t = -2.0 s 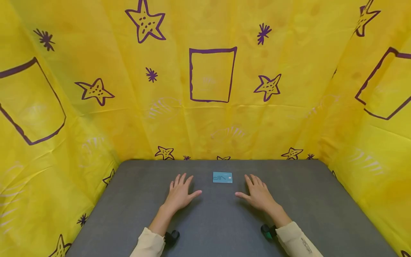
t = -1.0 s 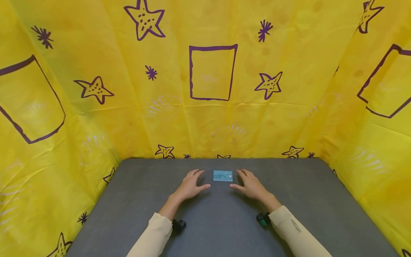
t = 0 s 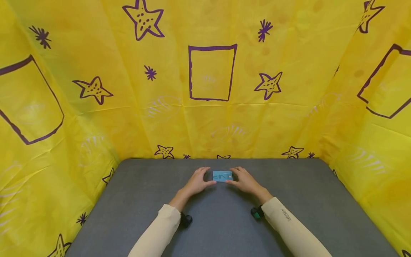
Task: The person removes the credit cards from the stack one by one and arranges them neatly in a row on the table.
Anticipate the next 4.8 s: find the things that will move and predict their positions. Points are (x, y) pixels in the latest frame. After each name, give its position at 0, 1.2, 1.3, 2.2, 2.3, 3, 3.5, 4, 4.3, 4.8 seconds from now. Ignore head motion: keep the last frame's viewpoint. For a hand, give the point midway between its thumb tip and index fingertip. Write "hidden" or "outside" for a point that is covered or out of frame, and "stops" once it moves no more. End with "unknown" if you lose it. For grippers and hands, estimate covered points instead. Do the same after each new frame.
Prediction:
blue VIP card: (223, 176) (222, 176) (221, 176) (222, 177) (222, 177) (220, 179) (219, 182) (214, 188) (210, 191) (199, 196)
left hand: (211, 176) (216, 178) (217, 178) (217, 179) (217, 179) (214, 180) (211, 183) (206, 190) (201, 194) (191, 199)
right hand: (226, 177) (223, 179) (223, 179) (223, 179) (223, 180) (222, 181) (222, 184) (217, 191) (213, 195) (202, 199)

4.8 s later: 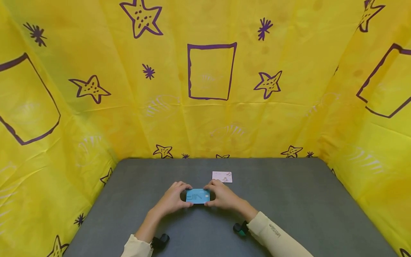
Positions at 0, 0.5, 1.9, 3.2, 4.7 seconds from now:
blue VIP card: (198, 196) (183, 200) (155, 203) (149, 206) (149, 206)
left hand: (190, 199) (174, 204) (146, 205) (140, 209) (139, 210)
right hand: (201, 199) (185, 203) (158, 205) (151, 210) (151, 209)

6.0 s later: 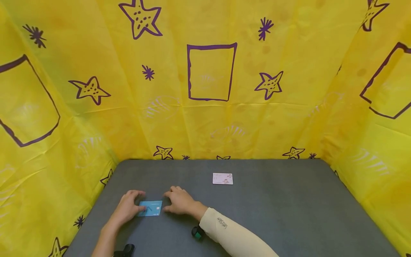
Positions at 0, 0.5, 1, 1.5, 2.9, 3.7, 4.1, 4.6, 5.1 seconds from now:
left hand: (141, 204) (154, 195) (168, 190) (179, 185) (208, 178) (215, 179) stops
right hand: (159, 205) (169, 199) (179, 190) (194, 183) (224, 176) (226, 180) stops

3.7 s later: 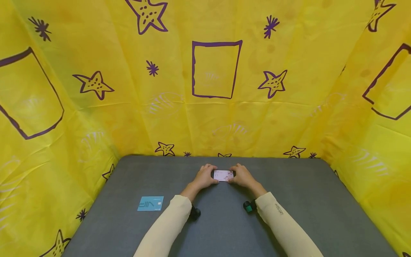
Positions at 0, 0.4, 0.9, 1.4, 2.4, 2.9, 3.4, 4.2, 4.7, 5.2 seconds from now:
pale pink floral card: (223, 176) (223, 176) (224, 176) (224, 175) (221, 175) (221, 180) (216, 184) (208, 191) (201, 192) (191, 194)
left hand: (216, 176) (217, 176) (217, 178) (217, 177) (213, 177) (213, 181) (208, 186) (199, 194) (191, 195) (182, 197)
right hand: (227, 178) (227, 179) (227, 179) (227, 178) (224, 178) (224, 182) (220, 187) (212, 193) (204, 195) (194, 196)

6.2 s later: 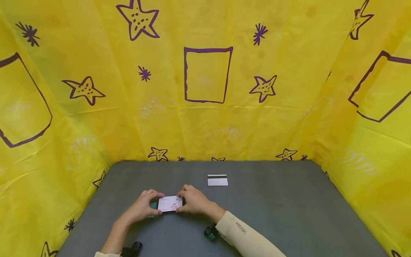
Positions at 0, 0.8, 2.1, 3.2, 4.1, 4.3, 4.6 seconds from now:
left hand: (160, 207) (157, 213) (155, 213) (165, 197) (184, 187) (189, 185) (195, 184)
right hand: (173, 207) (170, 211) (170, 213) (182, 202) (202, 187) (206, 185) (211, 182)

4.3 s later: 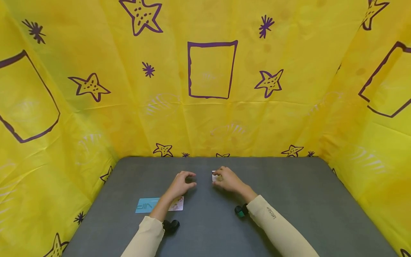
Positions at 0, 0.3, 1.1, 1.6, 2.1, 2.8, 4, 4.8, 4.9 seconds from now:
left hand: (193, 181) (199, 180) (213, 179) stops
right hand: (210, 181) (215, 178) (222, 178) stops

